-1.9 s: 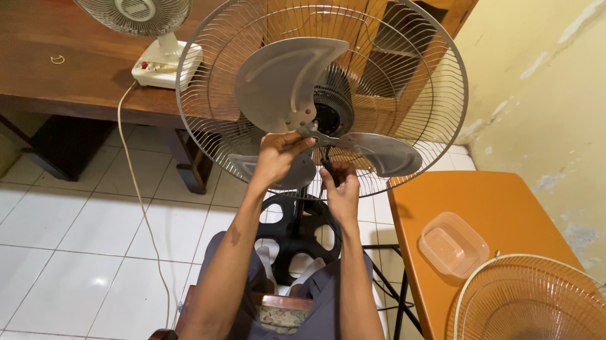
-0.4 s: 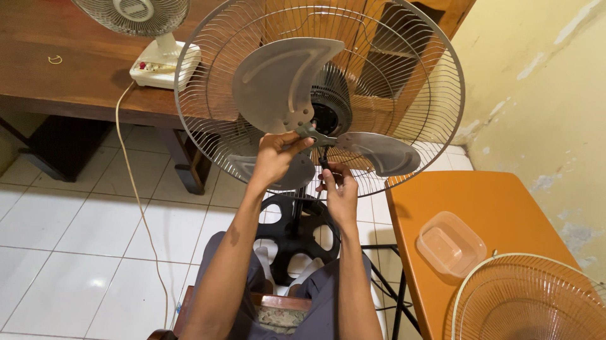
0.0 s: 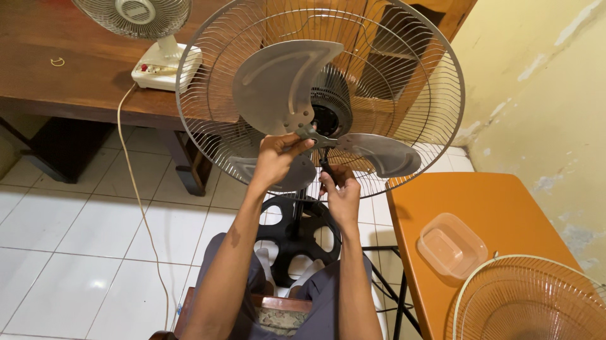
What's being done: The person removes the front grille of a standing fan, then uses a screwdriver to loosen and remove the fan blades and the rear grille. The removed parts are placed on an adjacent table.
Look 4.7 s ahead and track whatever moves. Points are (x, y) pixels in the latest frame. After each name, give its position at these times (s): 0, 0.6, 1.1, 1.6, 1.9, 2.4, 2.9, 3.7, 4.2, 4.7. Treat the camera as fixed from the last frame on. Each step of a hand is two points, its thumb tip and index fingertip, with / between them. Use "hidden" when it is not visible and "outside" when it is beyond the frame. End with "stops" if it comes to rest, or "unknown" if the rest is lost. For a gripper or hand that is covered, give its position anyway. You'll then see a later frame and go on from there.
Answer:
three-blade metal fan rotor: (311, 137) (310, 137) (312, 136) (311, 136) (311, 137) (312, 135) (310, 135) (312, 132) (314, 136) (320, 146)
black-handled screwdriver: (326, 166) (325, 164) (326, 162) (324, 163) (324, 164) (325, 164) (324, 164) (324, 148) (323, 151) (331, 156)
left hand: (312, 144)/(311, 127) (312, 144)/(311, 127) (313, 143)/(312, 127) (313, 143)/(312, 127) (313, 144)/(312, 127) (313, 143)/(312, 127) (312, 143)/(311, 126) (306, 140)/(306, 133) (308, 142)/(305, 130) (317, 152)/(316, 141)
right hand: (324, 173)/(325, 169) (328, 173)/(327, 166) (325, 172)/(327, 165) (324, 172)/(324, 166) (327, 171)/(323, 169) (327, 169)/(324, 169) (327, 170)/(322, 169) (319, 144)/(326, 124) (325, 151)/(331, 138) (336, 167)/(333, 151)

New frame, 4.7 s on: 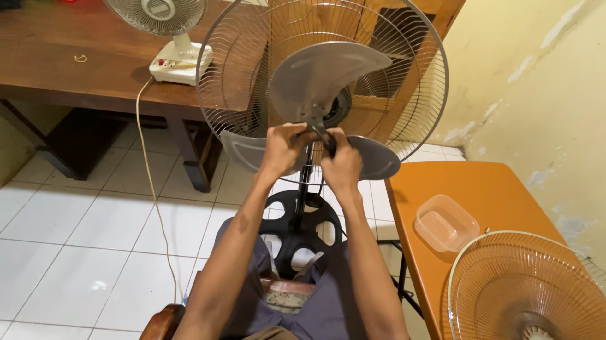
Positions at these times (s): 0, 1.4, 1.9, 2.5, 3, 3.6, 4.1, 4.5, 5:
three-blade metal fan rotor: (316, 132) outside outside outside (483, 252) stops
black-handled screwdriver: (326, 139) outside outside outside (437, 250) (351, 172) (347, 160) (345, 165) (348, 145)
left hand: (312, 135)/(312, 125) outside outside outside (409, 218)/(413, 212) (312, 138)/(313, 127) (324, 135)/(330, 123) stops
right hand: (330, 150)/(328, 134) outside outside outside (435, 257)/(444, 246) (346, 180)/(352, 170) (343, 165)/(351, 158) (345, 169)/(350, 164) (345, 155)/(354, 142)

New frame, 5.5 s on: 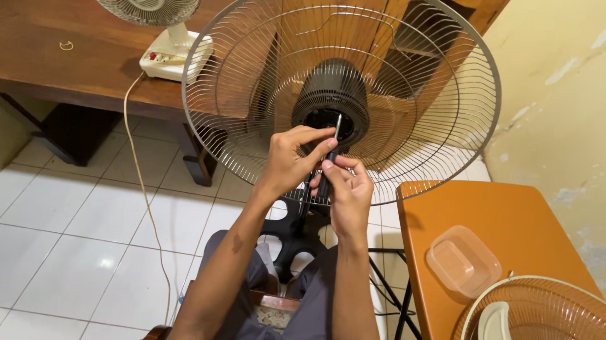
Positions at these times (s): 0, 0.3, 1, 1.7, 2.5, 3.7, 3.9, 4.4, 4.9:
black-handled screwdriver: (331, 156) (333, 151) (328, 143) (314, 114) (304, 123) (302, 124) (301, 125) (308, 116) (311, 110)
left hand: (330, 143)/(331, 127) (324, 136)/(329, 123) (339, 183)/(322, 140) (308, 145)/(304, 113) (306, 134)/(293, 124) (300, 125)/(287, 131) (301, 133)/(289, 119) (312, 123)/(298, 121) (314, 121)/(302, 111)
right hand: (328, 163)/(330, 160) (338, 155)/(333, 155) (333, 142)/(329, 143) (333, 116)/(322, 123) (313, 132)/(305, 128) (310, 133)/(304, 143) (309, 132)/(304, 143) (320, 110)/(330, 101) (323, 103)/(334, 94)

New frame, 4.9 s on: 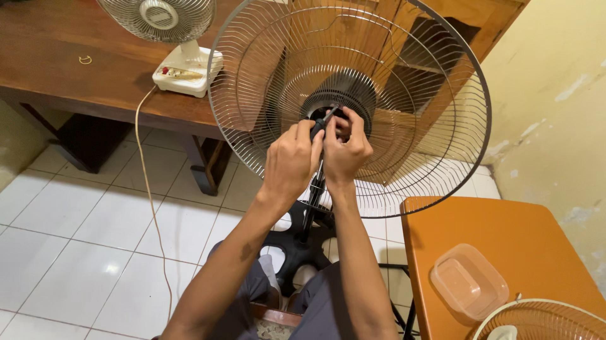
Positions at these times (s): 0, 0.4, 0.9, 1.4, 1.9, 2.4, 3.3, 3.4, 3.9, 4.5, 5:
black-handled screwdriver: (320, 124) (319, 124) (308, 135) (296, 146) (302, 149) (311, 155) (319, 139) (318, 141) (320, 144) (326, 145) (325, 140)
black standing fan with wire rear grille: (338, 110) (339, 115) (329, 122) (317, 131) (326, 133) (333, 144) (340, 127) stops
left hand: (323, 134)/(311, 124) (323, 131)/(311, 124) (313, 144)/(302, 132) (300, 154)/(288, 143) (303, 156)/(294, 145) (314, 164)/(303, 151) (322, 146)/(313, 133) (320, 149)/(310, 138) (322, 156)/(312, 139) (325, 160)/(324, 147) (327, 148)/(318, 140)
right hand: (332, 117)/(343, 108) (323, 127)/(330, 121) (315, 142)/(321, 135) (305, 155)/(311, 147) (313, 158)/(319, 150) (319, 164)/(327, 156) (352, 133)/(359, 125) (348, 133)/(357, 126) (338, 131)/(348, 125) stops

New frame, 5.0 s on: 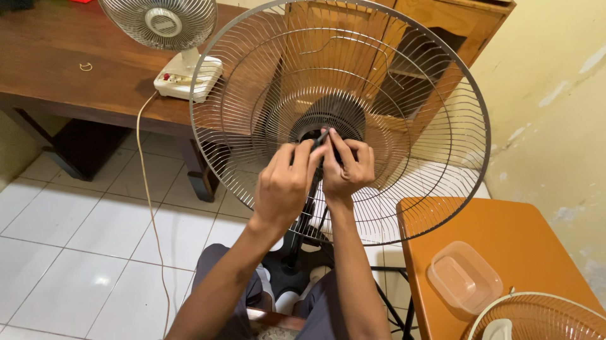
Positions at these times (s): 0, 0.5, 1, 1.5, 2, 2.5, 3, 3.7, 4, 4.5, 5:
left hand: (317, 153)/(308, 145) (317, 163)/(305, 159) (308, 162)/(302, 152) (328, 163)/(302, 156) (327, 160)/(299, 161) (317, 162)/(303, 155) (315, 167)/(302, 154) (316, 165)/(307, 154) (314, 156)/(305, 146) (303, 167)/(299, 153) (308, 167)/(292, 151)

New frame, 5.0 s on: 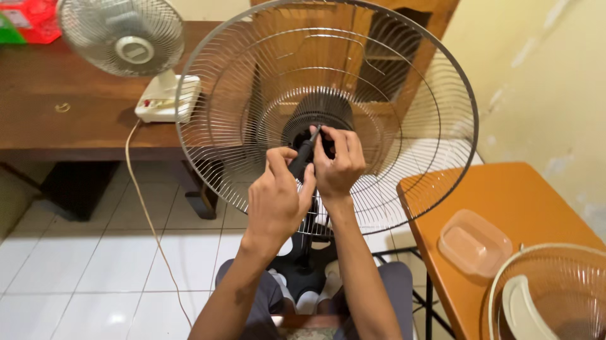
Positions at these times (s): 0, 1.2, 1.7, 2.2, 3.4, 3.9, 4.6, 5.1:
black-handled screwdriver: (306, 149) (304, 151) (305, 153) (310, 155) (467, 273) (479, 259) (470, 253) (468, 250)
small metal screw: hidden (315, 129) (316, 129) (317, 129) (503, 266) (519, 280) hidden hidden
left hand: (311, 166)/(291, 153) (308, 170)/(294, 161) (310, 171)/(296, 165) (318, 168)/(302, 165) (462, 282)/(456, 266) (475, 260)/(473, 252) (469, 259)/(464, 249) (463, 255)/(463, 245)
right hand: (317, 131)/(325, 130) (311, 133)/(321, 131) (311, 133)/(321, 132) (313, 132)/(321, 132) (504, 270)/(513, 262) (518, 280)/(526, 274) (497, 268)/(501, 263) (488, 267)/(495, 263)

